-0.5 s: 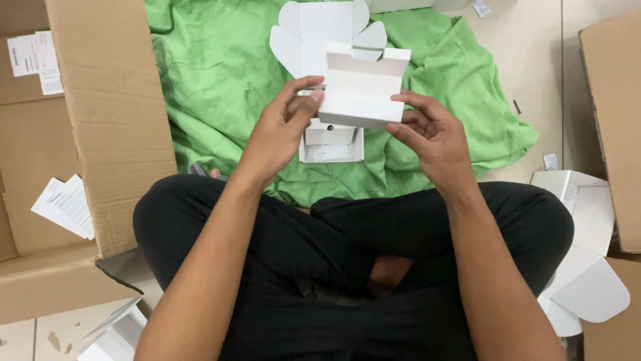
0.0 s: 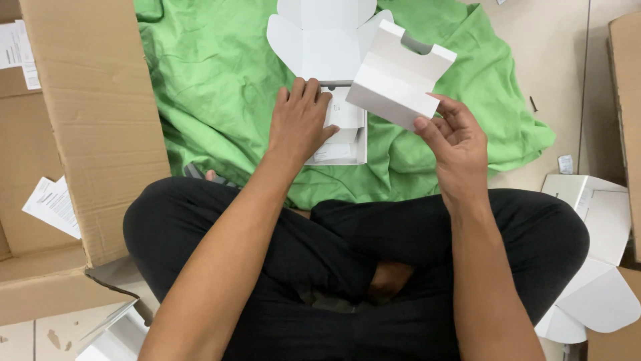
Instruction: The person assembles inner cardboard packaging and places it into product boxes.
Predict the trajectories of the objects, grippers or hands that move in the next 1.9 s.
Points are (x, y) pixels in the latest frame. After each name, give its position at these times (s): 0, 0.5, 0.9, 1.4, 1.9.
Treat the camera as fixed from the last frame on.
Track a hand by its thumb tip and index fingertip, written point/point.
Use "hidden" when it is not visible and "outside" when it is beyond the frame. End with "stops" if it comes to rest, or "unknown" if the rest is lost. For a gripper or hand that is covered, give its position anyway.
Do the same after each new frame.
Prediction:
white folded cardboard insert with notch: (401, 76) (390, 81) (393, 77) (361, 98) (319, 112)
white cardboard insert with printed symbols: (339, 112) (338, 114) (337, 115) (237, 84) (250, 90)
left hand: (331, 131)/(325, 97) (326, 132)/(319, 98) (326, 136)/(321, 92) (231, 115)/(216, 56) (240, 111)/(233, 56)
right hand: (421, 119)/(428, 96) (408, 123)/(417, 98) (413, 120)/(421, 95) (384, 140)/(388, 113) (345, 144)/(345, 121)

